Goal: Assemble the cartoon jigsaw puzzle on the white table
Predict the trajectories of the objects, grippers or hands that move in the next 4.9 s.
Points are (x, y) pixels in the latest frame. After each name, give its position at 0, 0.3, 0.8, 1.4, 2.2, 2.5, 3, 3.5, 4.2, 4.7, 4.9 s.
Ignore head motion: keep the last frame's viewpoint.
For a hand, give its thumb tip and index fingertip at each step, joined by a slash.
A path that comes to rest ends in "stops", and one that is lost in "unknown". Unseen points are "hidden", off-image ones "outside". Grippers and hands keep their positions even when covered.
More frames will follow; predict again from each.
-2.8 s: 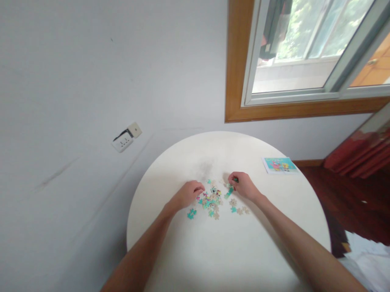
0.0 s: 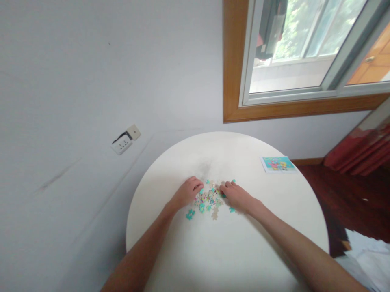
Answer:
left hand: (203, 186)/(203, 189) (216, 198)/(217, 192) (213, 190)/(216, 191) (204, 191)/(210, 192) (203, 187)/(205, 183) (213, 199)/(213, 183) (201, 181)/(204, 180) (197, 204)/(198, 202) (197, 204)/(201, 202) (195, 208)/(199, 205) (190, 206)/(195, 204)
right hand: (229, 194)/(223, 195) (227, 197)/(222, 198) (219, 189)/(217, 188) (225, 184)/(221, 185) (219, 191)/(217, 189) (213, 199)/(212, 183) (223, 185)/(219, 187) (235, 187)/(228, 188) (235, 209)/(230, 211) (216, 229)/(211, 214) (210, 236)/(205, 215)

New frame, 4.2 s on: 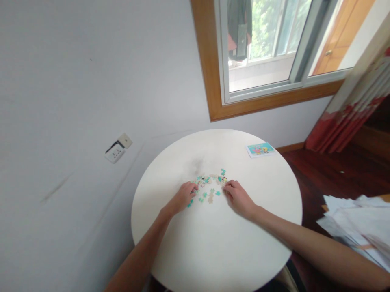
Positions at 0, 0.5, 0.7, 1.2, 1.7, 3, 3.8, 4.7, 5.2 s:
pile of jigsaw pieces: (208, 187) (202, 187) (198, 189) (200, 192) (206, 192) (200, 194) (199, 195) (201, 196) (196, 194)
left hand: (193, 195)/(197, 192) (192, 197)/(195, 195) (187, 197)/(191, 195) (192, 186)/(194, 183) (210, 188)/(210, 175) (198, 202)/(196, 184) (188, 188)/(192, 187) (197, 205)/(196, 188) (222, 212)/(229, 201)
right hand: (227, 192)/(222, 195) (212, 211)/(206, 200) (207, 216)/(201, 201) (217, 182)/(211, 184) (223, 173)/(219, 173) (214, 188)/(213, 180) (210, 197)/(206, 194) (207, 191)/(206, 182) (223, 169)/(216, 168)

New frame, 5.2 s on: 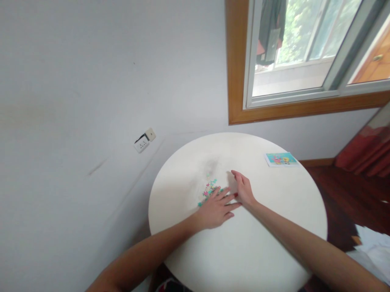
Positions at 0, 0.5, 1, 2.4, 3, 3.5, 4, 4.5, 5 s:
pile of jigsaw pieces: (210, 191) (206, 191) (203, 186) (187, 188) (187, 188) (187, 188) (187, 188) (187, 188) (192, 184)
cartoon reference picture card: (282, 159) (282, 159) (278, 159) (181, 167) (179, 167) (181, 164) stops
left hand: (233, 215)/(241, 205) (213, 177)/(214, 169) (228, 198)/(232, 185) (194, 190)/(193, 181) (181, 171)/(184, 167) (227, 187)/(226, 175) (226, 186)/(226, 176) (186, 172)/(190, 171) (195, 183)/(195, 175)
right hand: (238, 172)/(231, 170) (269, 163)/(268, 159) (280, 159)/(287, 158) (189, 167)/(192, 163) (224, 172)/(221, 170) (237, 185)/(235, 174) stops

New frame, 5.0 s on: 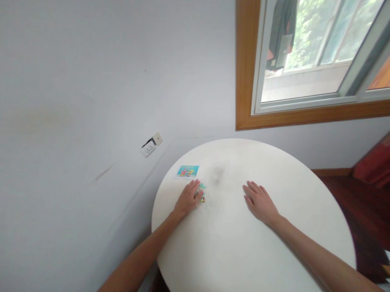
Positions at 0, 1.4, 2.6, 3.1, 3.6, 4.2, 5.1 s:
pile of jigsaw pieces: (199, 194) (230, 209) stops
cartoon reference picture card: (187, 171) (218, 172) (273, 174) stops
left hand: (202, 192)/(201, 182) (208, 171)/(208, 169) (228, 201)/(229, 201) (222, 191)/(223, 196) (218, 193)/(217, 197) (229, 205)/(233, 202) (225, 209)/(225, 206)
right hand: (248, 196)/(244, 187) (250, 187)/(247, 181) (244, 193)/(242, 190) (237, 207)/(236, 209) (250, 202)/(248, 206) (240, 204)/(238, 205) (242, 210)/(238, 210)

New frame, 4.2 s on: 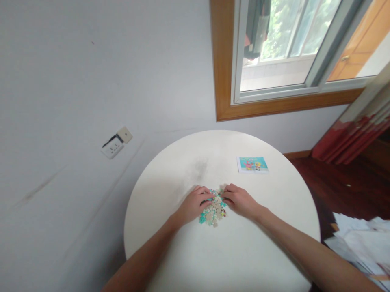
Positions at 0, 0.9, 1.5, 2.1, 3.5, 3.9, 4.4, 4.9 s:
pink jigsaw piece: (207, 204) (205, 203) (191, 204) hidden hidden (192, 207) stops
teal and pink jigsaw piece: hidden hidden hidden hidden hidden (203, 230) (200, 234) (195, 233)
left hand: (212, 203)/(216, 199) (208, 208)/(208, 205) (194, 211)/(193, 208) (206, 207)/(205, 208) (199, 218)/(203, 215) (201, 230)/(201, 233) (199, 234)/(199, 237) (194, 239)/(200, 231)
right hand: (224, 200)/(221, 201) (225, 206)/(222, 206) (229, 210)/(221, 210) (230, 210)/(227, 213) (242, 204)/(239, 207) (214, 235)/(212, 233) (210, 237)/(205, 238) (209, 245)/(203, 236)

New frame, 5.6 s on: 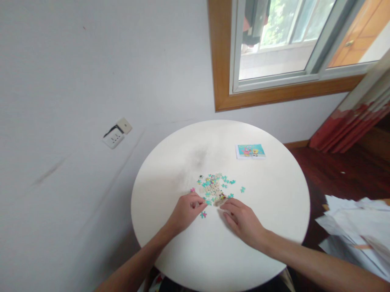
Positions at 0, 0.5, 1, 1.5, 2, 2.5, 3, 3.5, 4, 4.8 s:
light green jigsaw piece: (207, 203) (215, 217) stops
teal jigsaw piece: (219, 208) (224, 214) (227, 211) stops
left hand: (206, 204)/(206, 208) (213, 216)/(212, 221) (216, 206)/(216, 201) (217, 208)/(217, 213) (222, 203)/(223, 198) (223, 200)/(221, 203) (230, 197)/(232, 201) (235, 190)/(236, 191) (209, 190)/(209, 190) (191, 190)/(190, 192)
right hand: (225, 214)/(219, 213) (227, 211)/(224, 218) (226, 200)/(223, 198) (226, 199)/(224, 196) (232, 199)/(230, 196) (231, 200)/(228, 199) (248, 190)/(244, 193) (254, 194)/(253, 197) (218, 192)/(218, 193) (242, 176)/(240, 180)

